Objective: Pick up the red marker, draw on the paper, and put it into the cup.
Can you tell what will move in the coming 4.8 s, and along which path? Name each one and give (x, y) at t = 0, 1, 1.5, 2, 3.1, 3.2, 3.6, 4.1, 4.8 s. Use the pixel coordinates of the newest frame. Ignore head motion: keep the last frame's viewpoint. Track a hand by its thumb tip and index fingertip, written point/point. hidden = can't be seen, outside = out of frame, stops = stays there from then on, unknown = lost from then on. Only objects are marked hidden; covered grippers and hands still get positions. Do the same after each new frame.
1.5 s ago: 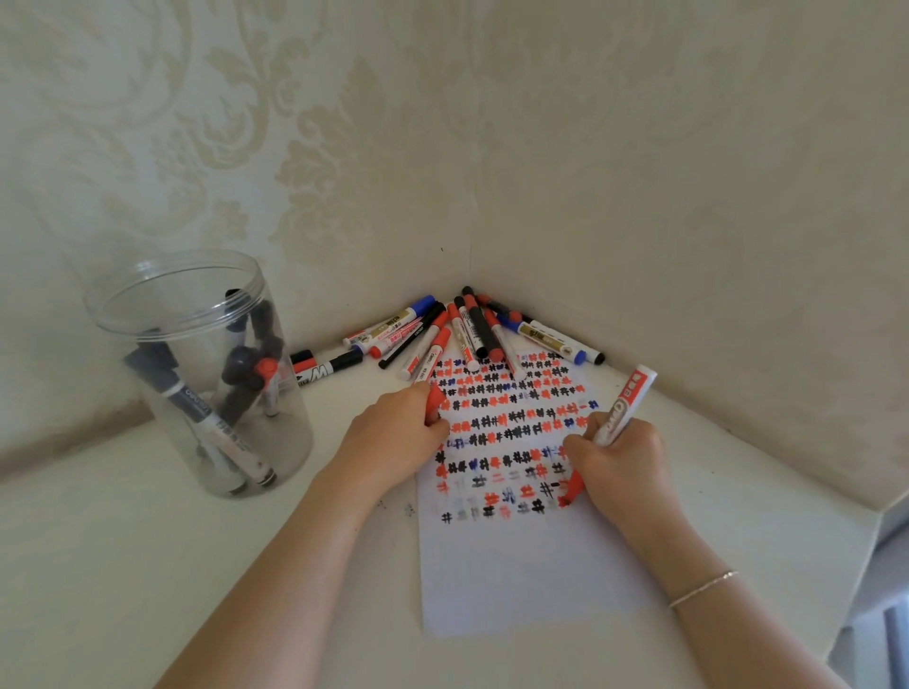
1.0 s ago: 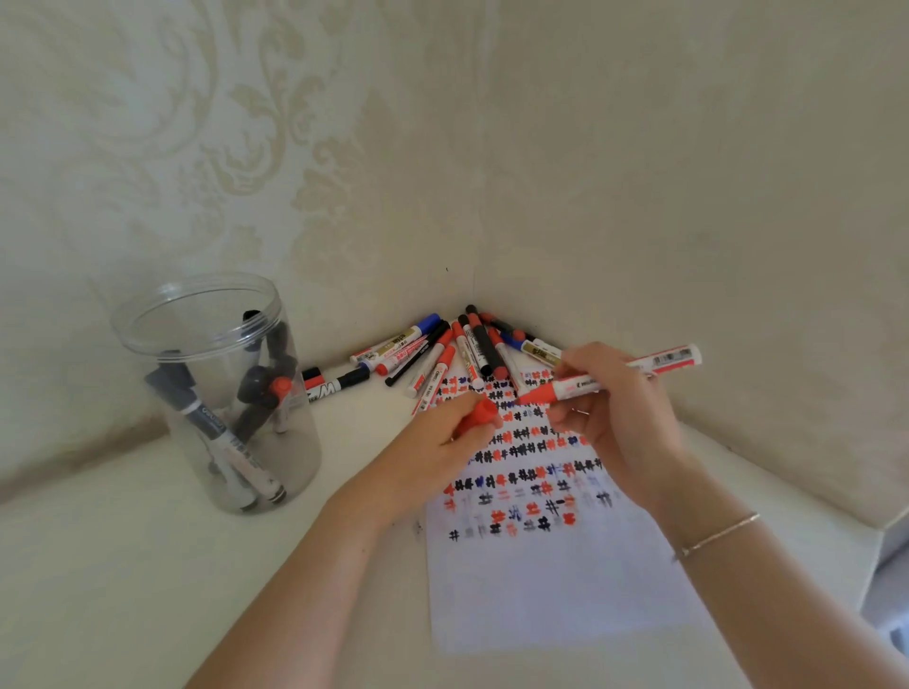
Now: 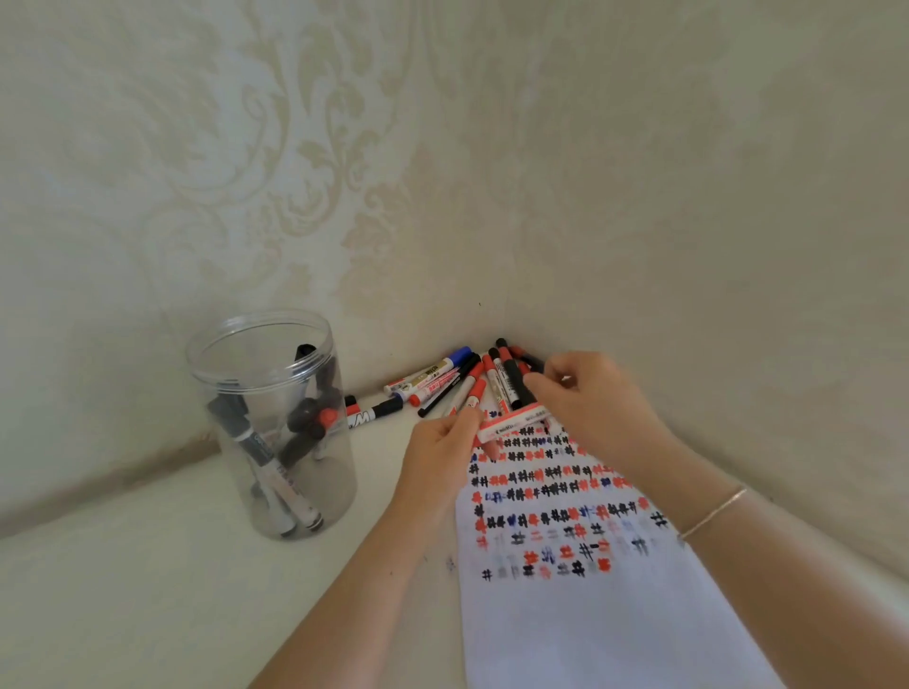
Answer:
white marker with red cap: (511, 422) (279, 280) (317, 316) hidden (272, 436) stops
white marker with red cap: (472, 398) (467, 390) (466, 387) (445, 363) (543, 353) (545, 358) (618, 363) (686, 493) (677, 497)
left hand: (477, 412)/(497, 451) (251, 163)/(208, 155) (328, 268)/(307, 268) (379, 302)/(415, 244) (541, 382)/(553, 417) (542, 381)/(557, 418) (524, 428)/(508, 450) (517, 453)/(500, 470) (518, 455)/(501, 471)
right hand: (527, 370)/(545, 402) (455, 417)/(477, 375) (452, 383)/(472, 366) (431, 354)/(428, 369) (501, 369)/(520, 375) (514, 368)/(534, 377) (573, 355)/(583, 366) (632, 490)/(650, 514) (633, 506)/(660, 523)

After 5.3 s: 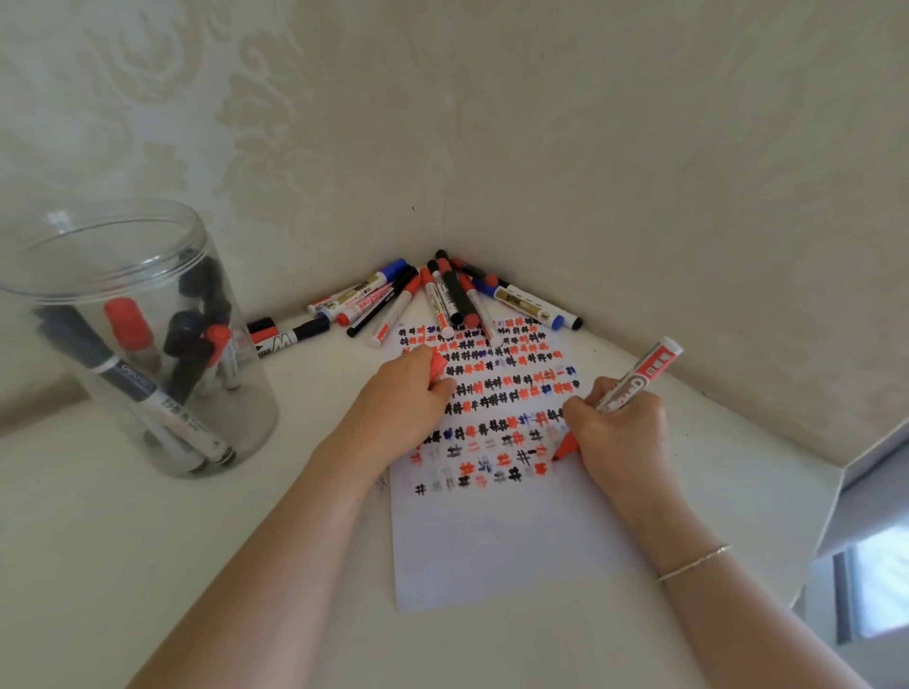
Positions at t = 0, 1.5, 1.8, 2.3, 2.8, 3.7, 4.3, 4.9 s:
white marker with red cap: (619, 396) (468, 338) (452, 348) (217, 66) (157, 179) (190, 307) stops
white marker with red cap: (396, 310) (396, 310) (396, 310) (396, 310) (406, 286) (409, 187) (497, 271) (572, 230)
left hand: (454, 369)/(437, 386) (433, 324)/(447, 359) (411, 324)/(423, 362) outside (169, 117)/(150, 88) (398, 181)/(372, 149) (486, 300)/(512, 345) (433, 310)/(485, 382)
right hand: (576, 408)/(598, 423) (486, 291)/(490, 331) (487, 313)/(494, 348) (412, 247)/(405, 278) (391, 324)/(374, 307) (421, 161)/(416, 159) (455, 283)/(472, 285) (536, 240)/(553, 235)

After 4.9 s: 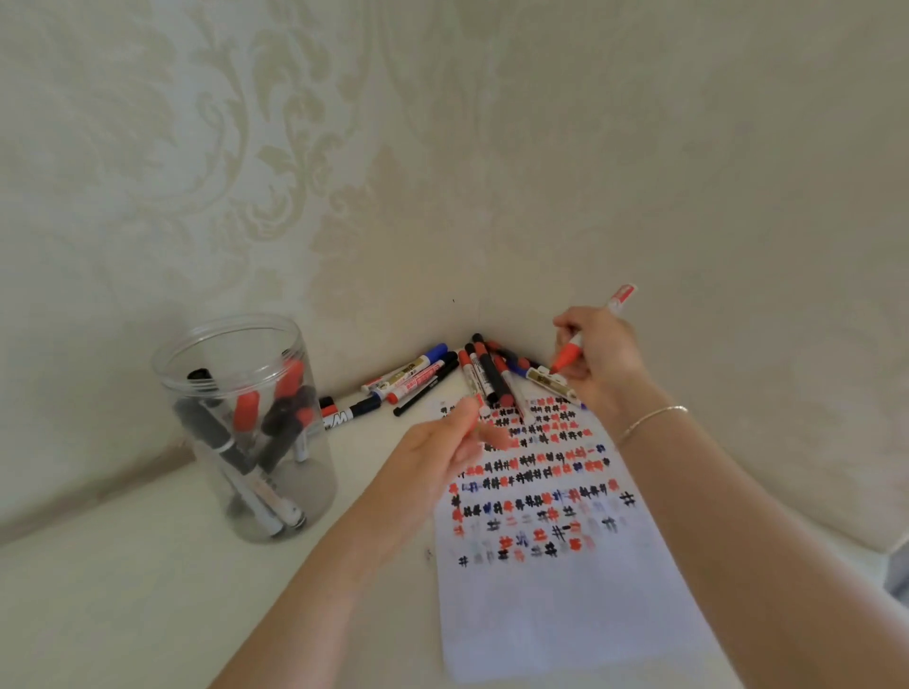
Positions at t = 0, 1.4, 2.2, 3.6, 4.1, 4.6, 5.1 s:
white marker with red cap: (592, 328) (647, 481) (652, 477) (575, 458) (542, 424) (469, 362) (188, 266)
left hand: (478, 401)/(522, 462) (503, 444)/(482, 461) (502, 444)/(481, 462) (541, 485)/(538, 479) (516, 413)/(524, 468) (458, 334)/(428, 336) (190, 201)/(130, 174)
right hand: (562, 334)/(576, 332) (609, 484)/(641, 501) (604, 466)/(637, 499) (537, 434)/(556, 455) (566, 388)/(562, 411) (520, 335)/(522, 358) (483, 396)/(492, 364)

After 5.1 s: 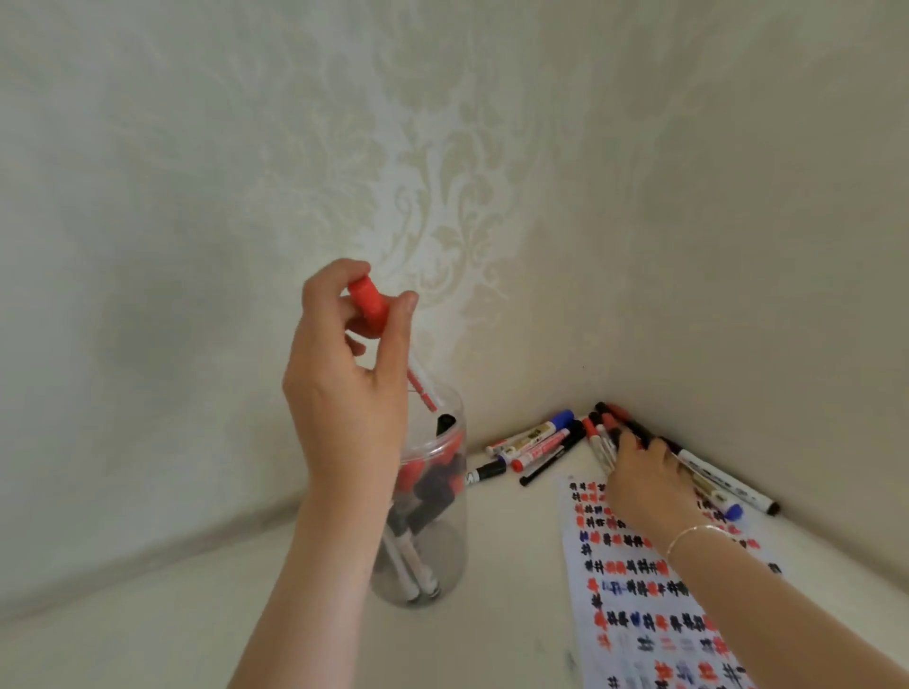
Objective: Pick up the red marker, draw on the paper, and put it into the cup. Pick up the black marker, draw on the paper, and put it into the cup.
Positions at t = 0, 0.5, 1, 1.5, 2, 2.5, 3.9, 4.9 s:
white marker with red cap: (396, 345) (429, 407) hidden hidden hidden hidden hidden hidden
black marker with red ends: (618, 433) (585, 417) (603, 392) (671, 481) (703, 485) (819, 451) (865, 618) (879, 576)
left hand: (408, 290)/(369, 269) (439, 393)/(430, 399) (544, 370)/(555, 311) (667, 537)/(666, 563) (693, 531)/(727, 554) (664, 515)/(656, 578) (653, 558)/(628, 572) (729, 589)/(714, 580)
right hand: (617, 475)/(626, 440) (581, 428)/(583, 411) (609, 375)/(599, 376) (602, 500)/(642, 505) (647, 496)/(687, 507) (745, 442)/(780, 467) (799, 620)/(847, 651) (799, 525)/(795, 559)

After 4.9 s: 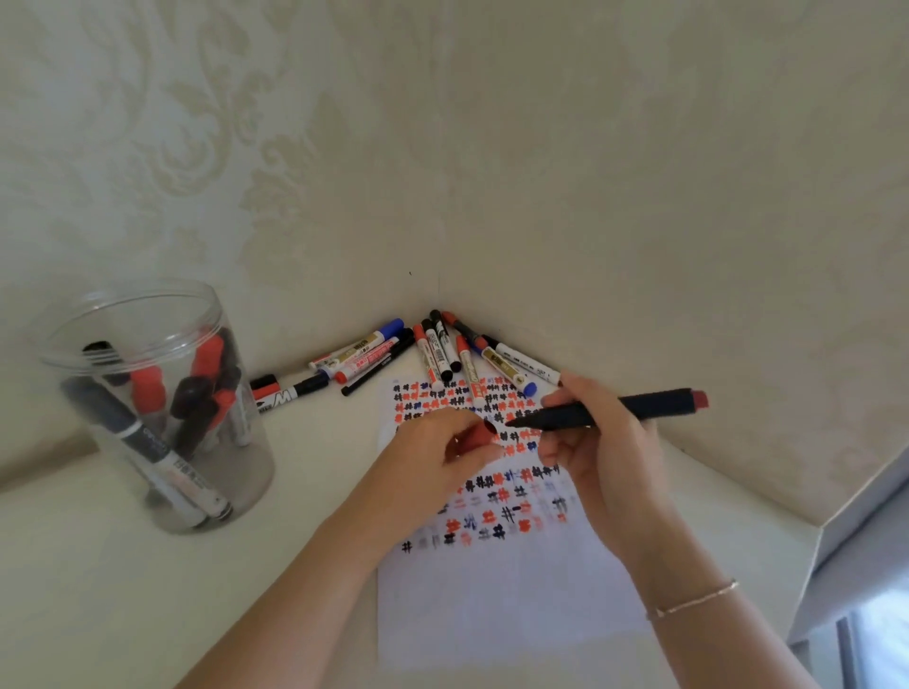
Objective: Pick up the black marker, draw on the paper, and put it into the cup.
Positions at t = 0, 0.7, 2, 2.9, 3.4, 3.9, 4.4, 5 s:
black marker with red ends: (608, 411) (523, 403) (123, 215) (187, 355) hidden hidden hidden hidden
white marker with black cap: (280, 396) (280, 396) (280, 396) (275, 377) (365, 294) (532, 381) (643, 335) (641, 445)
left hand: (507, 447)/(499, 442) (501, 422)/(511, 427) (54, 118)/(5, 42) (172, 308)/(189, 336) (337, 275)/(337, 291) (513, 415)/(509, 446) (508, 404)/(475, 459) (567, 472)/(542, 460)
right hand: (552, 380)/(546, 407) (468, 381)/(488, 407) (353, 356)/(339, 339) (311, 367)/(295, 365) (342, 332)/(335, 334) (456, 390)/(482, 402) (562, 334)/(601, 354) (591, 457)/(617, 470)

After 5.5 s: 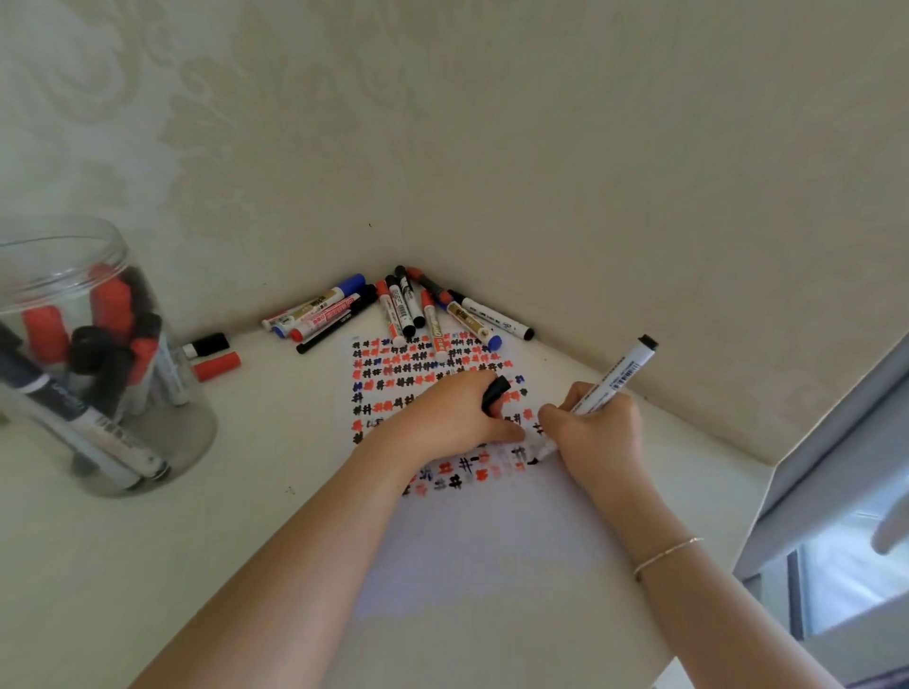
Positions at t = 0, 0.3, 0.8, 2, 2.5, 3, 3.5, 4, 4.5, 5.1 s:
white marker with black cap: (595, 398) (596, 397) (602, 392) (524, 275) outside hidden outside outside outside outside
white marker with red cap: (199, 371) (199, 371) (199, 371) (199, 371) (199, 371) (199, 371) (201, 343) (203, 314) (237, 247) (347, 314)
left hand: (530, 430)/(502, 418) (528, 431)/(500, 419) (527, 418)/(502, 418) (453, 286)/(478, 322) outside outside outside (93, 179)/(57, 209) (39, 119)/(58, 180) (313, 260)/(296, 306)
right hand: (546, 417)/(575, 424) (547, 415)/(576, 422) (540, 401)/(572, 413) (459, 286)/(423, 285) (232, 37)/(271, 76) (298, 316)/(284, 311) (225, 359)/(205, 359) (249, 315)/(245, 308) (244, 172)/(238, 167) (301, 302)/(323, 321)

